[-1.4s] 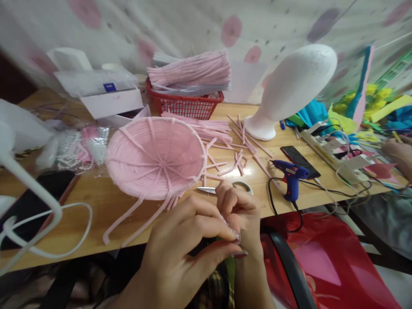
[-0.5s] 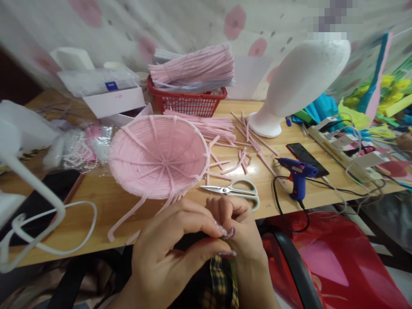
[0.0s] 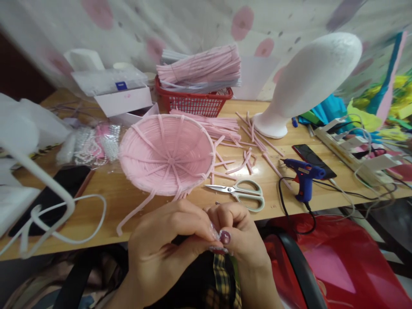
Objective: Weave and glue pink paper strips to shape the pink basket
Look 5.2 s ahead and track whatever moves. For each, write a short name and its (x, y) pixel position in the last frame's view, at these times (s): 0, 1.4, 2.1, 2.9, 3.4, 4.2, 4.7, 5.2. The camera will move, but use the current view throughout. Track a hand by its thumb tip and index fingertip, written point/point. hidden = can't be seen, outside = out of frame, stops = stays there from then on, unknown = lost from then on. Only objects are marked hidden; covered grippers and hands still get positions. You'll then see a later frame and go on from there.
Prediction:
left hand: (220, 237)/(217, 242) (212, 238)/(202, 238) (200, 233)/(194, 238) (190, 221)/(195, 227) (119, 218)/(129, 229) (216, 245)/(207, 246) (225, 244)/(214, 251) (223, 228)/(209, 239)
right hand: (220, 238)/(234, 241) (208, 234)/(230, 241) (202, 234)/(222, 240) (200, 217)/(221, 230) (202, 207)/(223, 220) (206, 219)/(231, 221) (208, 221)/(236, 218) (208, 216)/(233, 218)

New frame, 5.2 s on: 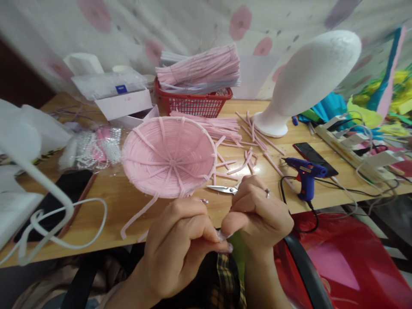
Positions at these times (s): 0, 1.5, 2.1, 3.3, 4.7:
left hand: (229, 231)/(215, 242) (220, 249)/(220, 210) (177, 210)/(188, 218) (152, 212)/(157, 215) (166, 213)/(178, 236)
right hand: (213, 219)/(238, 220) (235, 185)/(224, 201) (262, 189)/(273, 182) (268, 196)/(292, 174) (205, 221)/(192, 219)

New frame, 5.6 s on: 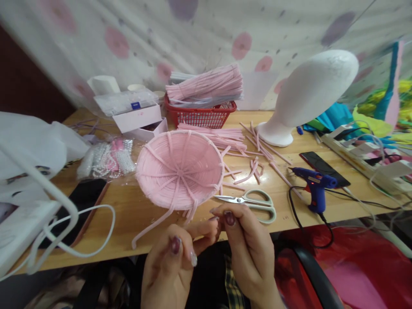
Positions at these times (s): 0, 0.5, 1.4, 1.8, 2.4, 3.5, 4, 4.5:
pink woven basket: (180, 169) (180, 169) (180, 169) (180, 169) (174, 166) (174, 162) (175, 158) (174, 155)
long pink strip offcut: (177, 237) (177, 237) (177, 237) (177, 237) (199, 215) (173, 244) (163, 239) (151, 232)
left hand: (178, 235)/(189, 262) (185, 239)/(186, 234) unknown
right hand: (225, 216)/(210, 215) (238, 212)/(210, 208) (217, 231)/(218, 266) (210, 216)/(211, 234) (204, 221)/(197, 221) (260, 206)/(261, 214) (301, 188)/(306, 193) unknown

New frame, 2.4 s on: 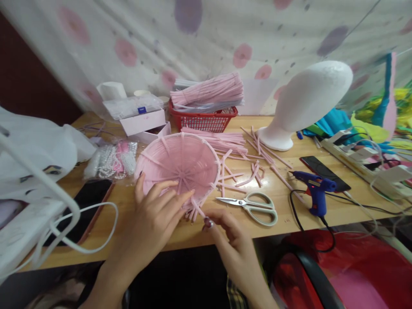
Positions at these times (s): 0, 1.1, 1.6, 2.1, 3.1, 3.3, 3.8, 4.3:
pink woven basket: (178, 167) (179, 164) (179, 160) (179, 157) (173, 157) (178, 154) (190, 155) (192, 156)
white-handled scissors: (248, 204) (248, 204) (248, 204) (248, 204) (251, 204) (233, 192) (233, 201) (235, 201)
long pink strip offcut: (202, 215) (178, 241) (170, 235) (159, 227) (171, 214) (156, 212) (165, 218) (164, 223)
left hand: (181, 204)/(192, 195) (203, 191)/(208, 190) (205, 194)/(200, 195) (196, 186)/(195, 188) (178, 187)/(187, 185) (179, 190)/(184, 180) (188, 196)/(199, 193) (191, 203)/(202, 202)
right hand: (207, 221)/(200, 221) (261, 207)/(262, 216) (301, 191)/(306, 196) unknown

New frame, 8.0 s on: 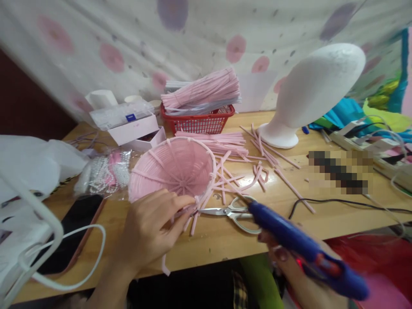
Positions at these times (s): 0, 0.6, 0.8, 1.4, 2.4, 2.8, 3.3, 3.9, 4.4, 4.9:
pink woven basket: (173, 172) (171, 170) (171, 169) (171, 170) (171, 169) (169, 171) (171, 172) (173, 170) (178, 190) (176, 189)
blue hot glue gun: hidden (250, 237) (248, 236) (246, 233) (249, 233) (314, 194) (351, 191) (334, 185) stops
left hand: (192, 205)/(193, 206) (190, 199)/(194, 196) (191, 197)/(195, 195) (192, 199)/(194, 195) (191, 197)/(191, 194) (185, 198)/(184, 201) (190, 201)/(187, 207) (194, 199)/(194, 194) (191, 224)/(193, 229) (181, 205)/(189, 203)

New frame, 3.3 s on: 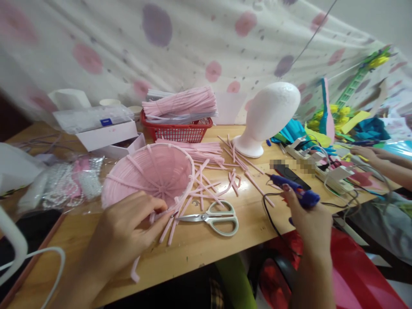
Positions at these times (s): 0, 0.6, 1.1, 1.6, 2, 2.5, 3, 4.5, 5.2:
pink woven basket: (149, 179) (151, 177) (156, 197) (153, 196) (153, 196) (151, 196) (150, 197) (144, 198) (143, 197)
blue hot glue gun: (295, 191) (282, 186) stops
left hand: (168, 207)/(164, 214) (172, 205)/(173, 200) (168, 230)/(170, 235) (158, 212)/(167, 209) (160, 213)/(163, 216) (154, 217)/(162, 215) (153, 220)/(160, 221) (150, 223)/(144, 226) (155, 225)/(155, 221)
right hand: (282, 186)/(281, 196) (303, 194)/(305, 192) (197, 220)/(192, 198) (153, 253)/(183, 191) (146, 253)/(178, 193) (145, 243)/(175, 194) (143, 246)/(171, 198) (138, 246)/(164, 201) (142, 244)/(171, 196)

